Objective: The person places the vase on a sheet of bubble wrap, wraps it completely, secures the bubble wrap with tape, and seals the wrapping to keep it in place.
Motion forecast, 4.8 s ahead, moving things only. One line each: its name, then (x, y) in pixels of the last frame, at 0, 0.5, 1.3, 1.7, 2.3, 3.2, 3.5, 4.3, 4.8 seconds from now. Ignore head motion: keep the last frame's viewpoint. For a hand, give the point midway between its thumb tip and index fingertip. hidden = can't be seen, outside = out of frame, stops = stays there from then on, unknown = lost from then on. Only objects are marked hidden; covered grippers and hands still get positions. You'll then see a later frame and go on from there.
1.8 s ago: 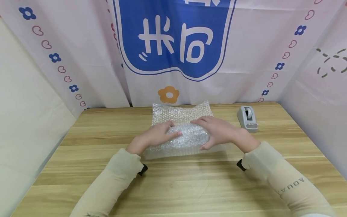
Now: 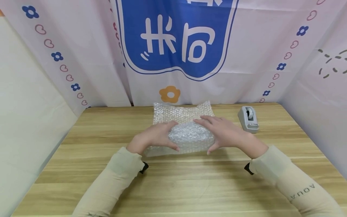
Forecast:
left hand: (174, 136) (174, 136) (174, 137) (173, 137) (172, 137) (170, 135) (171, 129) (175, 140) (175, 140)

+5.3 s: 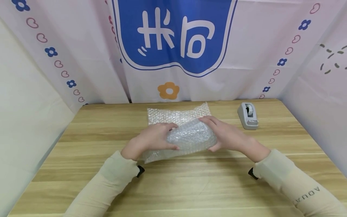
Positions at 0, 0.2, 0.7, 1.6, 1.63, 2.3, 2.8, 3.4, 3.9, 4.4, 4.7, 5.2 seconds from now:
bubble-wrapped vase: (188, 136) (187, 136) (187, 136) (186, 135) (186, 135) (185, 132) (184, 131) stops
left hand: (174, 137) (174, 138) (174, 137) (173, 133) (173, 133) (170, 129) (169, 126) (174, 129) (172, 130) (172, 129) (171, 128) (170, 126)
right hand: (199, 134) (198, 134) (198, 133) (198, 132) (198, 132) (195, 128) (194, 126) (194, 125) (195, 120) (195, 121) (195, 125) (191, 130)

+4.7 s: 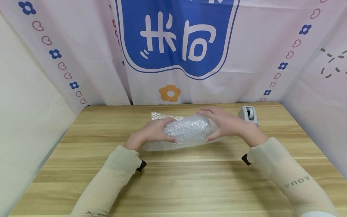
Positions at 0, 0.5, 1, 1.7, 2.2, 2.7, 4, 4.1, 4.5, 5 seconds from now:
right hand: (196, 127) (192, 132) (191, 130) (190, 128) stops

